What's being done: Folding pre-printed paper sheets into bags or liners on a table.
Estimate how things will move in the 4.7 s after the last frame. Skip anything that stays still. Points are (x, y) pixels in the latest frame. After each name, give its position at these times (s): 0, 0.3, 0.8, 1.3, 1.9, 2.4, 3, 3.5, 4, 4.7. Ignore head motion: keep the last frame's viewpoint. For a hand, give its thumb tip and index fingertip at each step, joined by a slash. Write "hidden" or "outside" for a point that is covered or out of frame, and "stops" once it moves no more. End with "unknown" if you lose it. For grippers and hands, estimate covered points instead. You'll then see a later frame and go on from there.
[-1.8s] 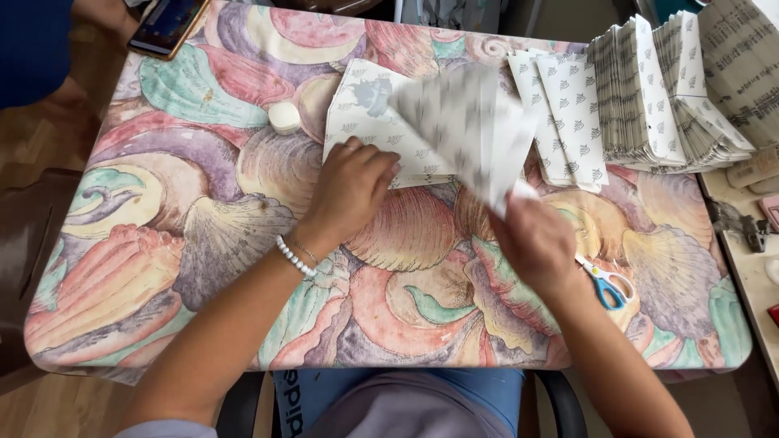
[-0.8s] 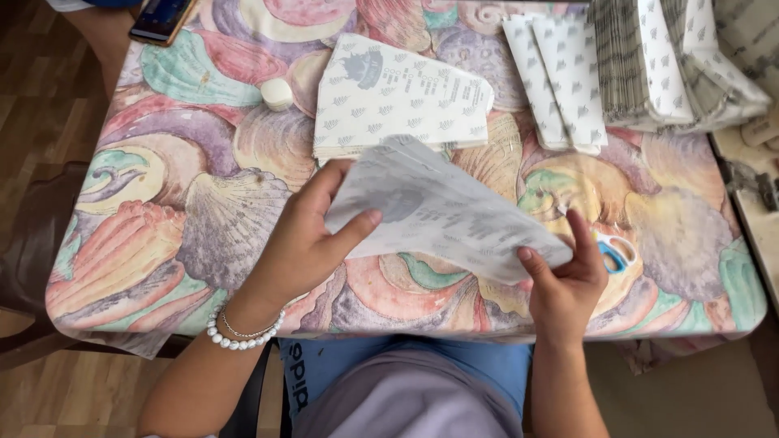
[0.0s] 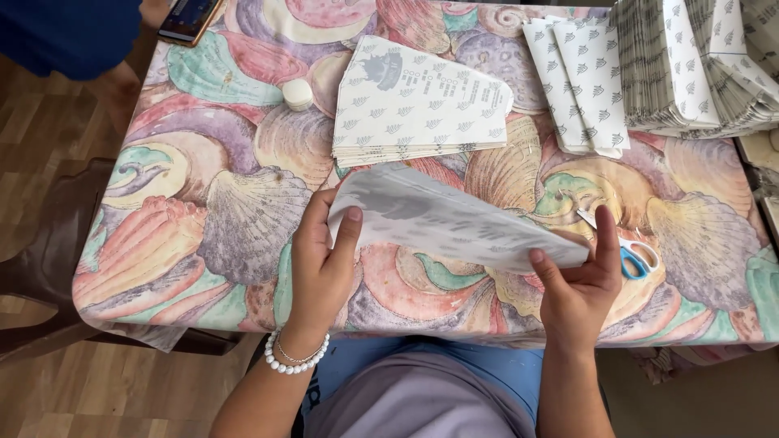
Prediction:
white leaf-printed paper sheet: (444, 221) (444, 216) (439, 217) (444, 233) (443, 215) (443, 201) (431, 205) (437, 236) (434, 223) (441, 222)
left hand: (351, 210)/(364, 198) (344, 216)/(359, 207) (346, 221)/(354, 213) (346, 220)/(354, 211) (349, 219)/(354, 205) (352, 217)/(354, 199) (363, 215)/(369, 212) (363, 234)/(369, 244) (342, 225)/(349, 216) (350, 231)/(356, 231)
right hand: (533, 254)/(609, 209) (526, 253)/(594, 212) (517, 247)/(583, 206) (511, 253)/(580, 209) (508, 251)/(582, 214) (526, 227)/(642, 214) (479, 172)/(465, 170) (493, 215)/(484, 209) (513, 254)/(562, 211) (519, 242)/(571, 201)

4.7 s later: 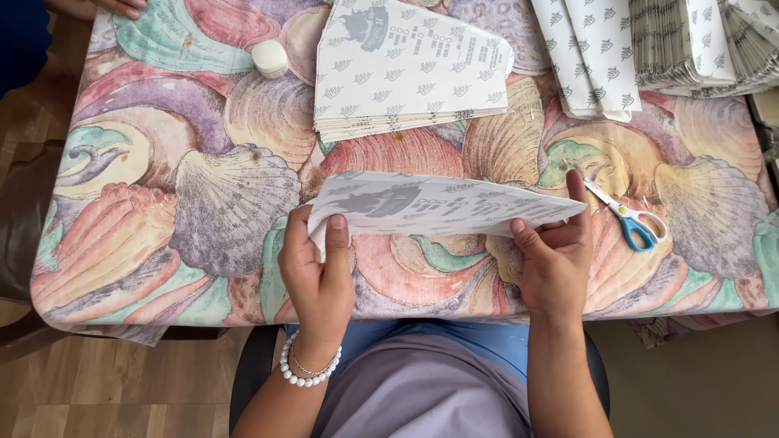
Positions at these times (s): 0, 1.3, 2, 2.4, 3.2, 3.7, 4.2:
white leaf-printed paper sheet: (436, 204) (432, 203) (441, 270) stops
left hand: (335, 220)/(342, 220) (342, 222)/(342, 216) (376, 195)/(381, 184) (367, 194)/(371, 199) (376, 195)/(375, 206) (379, 199)/(344, 222) (372, 203)/(367, 204)
right hand: (519, 221)/(574, 174) (499, 167)/(504, 164) (456, 201)/(453, 197) (456, 207)/(453, 203) (454, 220)/(438, 207) (471, 214)/(410, 202) (469, 215)/(408, 204)

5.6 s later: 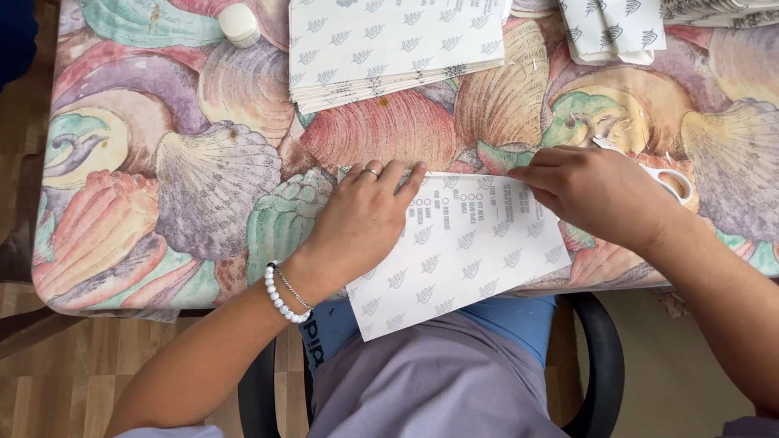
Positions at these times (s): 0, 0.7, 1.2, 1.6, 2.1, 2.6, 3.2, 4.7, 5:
left hand: (395, 199)/(423, 166) (394, 210)/(416, 172) (397, 211)/(420, 174) (398, 206)/(425, 175) (423, 202)/(470, 170) (453, 201)/(459, 193) (467, 214)/(494, 170) (465, 203)/(491, 176) (466, 184)/(489, 154)
right hand: (529, 191)/(509, 177) (555, 186)/(479, 168) (529, 184)/(453, 166) (519, 189)/(449, 173) (534, 188)/(486, 175) (548, 194)/(530, 185) (553, 190)/(546, 200) (608, 203)/(558, 186) (633, 238)/(611, 185)

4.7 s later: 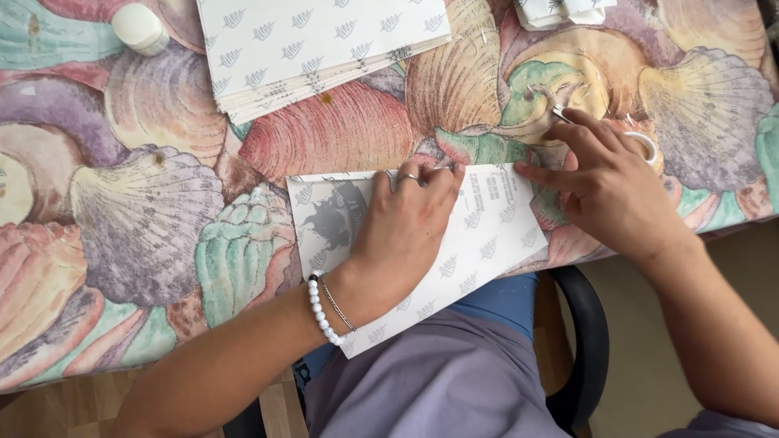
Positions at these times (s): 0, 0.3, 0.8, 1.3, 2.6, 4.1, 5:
white leaf-printed paper sheet: (416, 246) (407, 248) (422, 237) (384, 196) (469, 227) (468, 216) (461, 220)
left hand: (426, 201)/(448, 169) (424, 182)/(442, 147) (405, 183)/(414, 160) (281, 225)/(305, 214) (345, 211)/(349, 197) (359, 272)/(364, 268) (350, 284)/(363, 274)
right hand: (570, 180)/(518, 170) (598, 212)/(571, 162) (555, 206)/(622, 131) (432, 185)/(487, 90) (472, 179)/(406, 136) (403, 260)/(396, 254) (421, 265)/(406, 261)

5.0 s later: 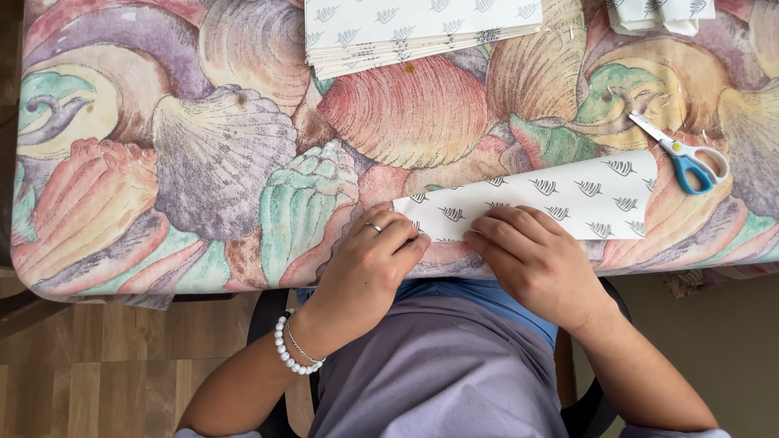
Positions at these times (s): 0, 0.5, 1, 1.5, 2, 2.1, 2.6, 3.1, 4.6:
white leaf-printed paper sheet: (536, 203) (533, 200) (529, 201) (528, 204) (527, 204) (526, 203) (543, 202) (528, 204) (520, 199)
left hand: (414, 249)/(425, 242) (414, 247)/(427, 241) (415, 250)/(425, 240) (411, 249)/(425, 243) (417, 248)/(423, 247) (406, 247)/(418, 256) (422, 249)/(427, 246) (418, 248)/(418, 253) (444, 257)/(463, 242)
right hand: (485, 243)/(469, 238) (505, 248)/(493, 236) (548, 236)/(528, 229) (590, 242)/(565, 227) (587, 243)/(565, 232) (581, 243)/(564, 232) (445, 239)/(448, 188) (592, 173)/(586, 150) (602, 243)/(585, 232)

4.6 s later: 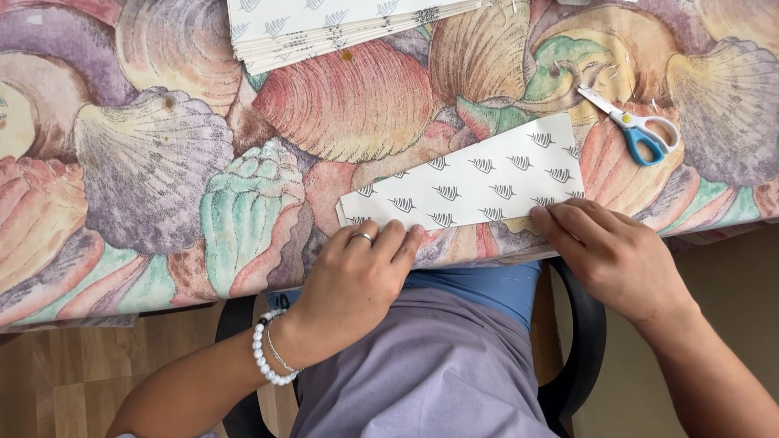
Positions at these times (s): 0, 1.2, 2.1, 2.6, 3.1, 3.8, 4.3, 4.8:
white leaf-printed paper sheet: (472, 183) (470, 180) (465, 180) (473, 180) (465, 183) (470, 182) (486, 178) (491, 176)
left hand: (397, 249)/(417, 232) (418, 228)/(429, 226) (423, 223)/(429, 222) (393, 287)/(408, 230) (421, 264)/(404, 247) (389, 232)/(390, 197) (405, 196)/(410, 173) (429, 178)/(423, 165)
right hand: (559, 221)/(541, 211) (563, 215)/(544, 206) (475, 171)/(465, 151) (558, 122)/(564, 108) (544, 209)/(528, 207) (412, 190)/(417, 182) (562, 116)/(569, 152) (610, 151)/(636, 116)

